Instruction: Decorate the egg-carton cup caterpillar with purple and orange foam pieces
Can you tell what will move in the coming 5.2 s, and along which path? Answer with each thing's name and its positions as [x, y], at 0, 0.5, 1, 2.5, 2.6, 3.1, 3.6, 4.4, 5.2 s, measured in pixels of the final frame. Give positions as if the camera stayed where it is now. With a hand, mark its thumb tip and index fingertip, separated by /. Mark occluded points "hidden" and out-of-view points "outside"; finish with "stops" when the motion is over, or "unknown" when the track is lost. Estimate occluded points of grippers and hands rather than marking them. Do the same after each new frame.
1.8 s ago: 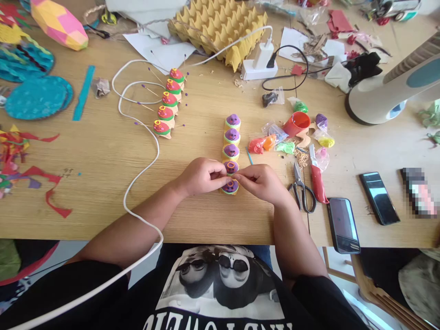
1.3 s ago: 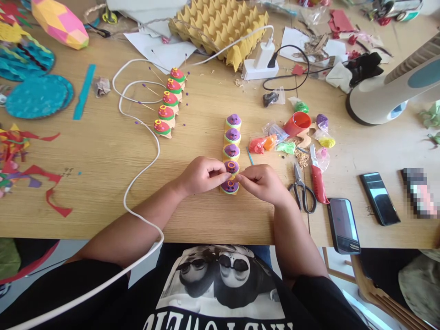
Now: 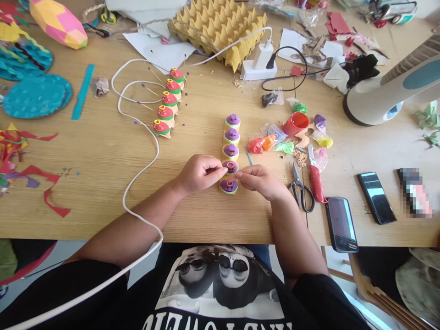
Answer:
small orange foam strip: [233, 174] [247, 155] [260, 147] [252, 155] [252, 155] [234, 168] [234, 165] [242, 165] [234, 166]
left hand: [226, 170]/[215, 179] [225, 166]/[220, 174] [232, 181]/[220, 180] [226, 163]/[228, 161] [228, 163]/[229, 160] [235, 172]/[239, 167] [233, 169]/[239, 160] [226, 160]/[233, 153] [236, 170]/[238, 166]
right hand: [235, 173]/[230, 184] [252, 161]/[248, 154] [264, 145]/[258, 148] [251, 150]/[249, 164] [251, 150]/[247, 165] [230, 172]/[233, 175] [233, 169]/[234, 166] [242, 162]/[240, 169] [234, 166]/[236, 176]

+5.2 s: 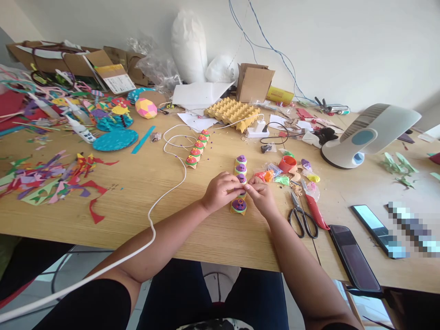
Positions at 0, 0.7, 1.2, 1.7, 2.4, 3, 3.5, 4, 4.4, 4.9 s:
right hand: [245, 184]/[245, 196] [243, 186]/[242, 189] [243, 187]/[242, 190] [243, 185]/[243, 187] [243, 184]/[245, 186] [245, 183]/[246, 190] [244, 183]/[245, 190] [246, 182]/[246, 188] [247, 182]/[244, 187] [243, 185]/[241, 190]

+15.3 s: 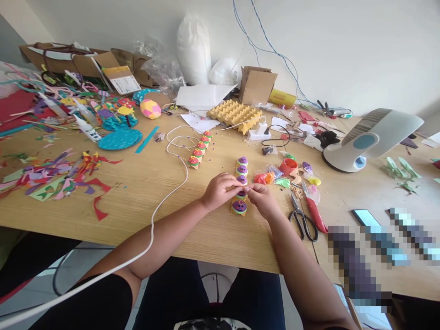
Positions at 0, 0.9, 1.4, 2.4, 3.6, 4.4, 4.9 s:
right hand: [244, 188]/[243, 192] [246, 186]/[246, 194] [248, 184]/[247, 194] [246, 184]/[251, 198] [246, 186]/[245, 190] stops

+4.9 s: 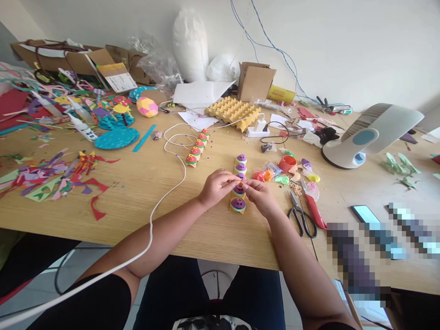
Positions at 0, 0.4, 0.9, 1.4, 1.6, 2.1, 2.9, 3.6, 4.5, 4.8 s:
left hand: [239, 182]/[241, 180] [240, 183]/[241, 182] [240, 183]/[240, 184] [241, 184]/[242, 180] [240, 184]/[241, 182] [239, 183]/[240, 183] [240, 183]/[241, 182] [239, 181]/[241, 179] [236, 177]/[240, 171] [236, 178]/[239, 174]
right hand: [244, 185]/[241, 188] [245, 183]/[244, 187] [246, 182]/[246, 191] [247, 182]/[246, 190] [247, 183]/[244, 190] [248, 181]/[247, 189] [250, 179]/[250, 187] [249, 179]/[250, 183] [247, 177]/[249, 182] [246, 178]/[245, 182]

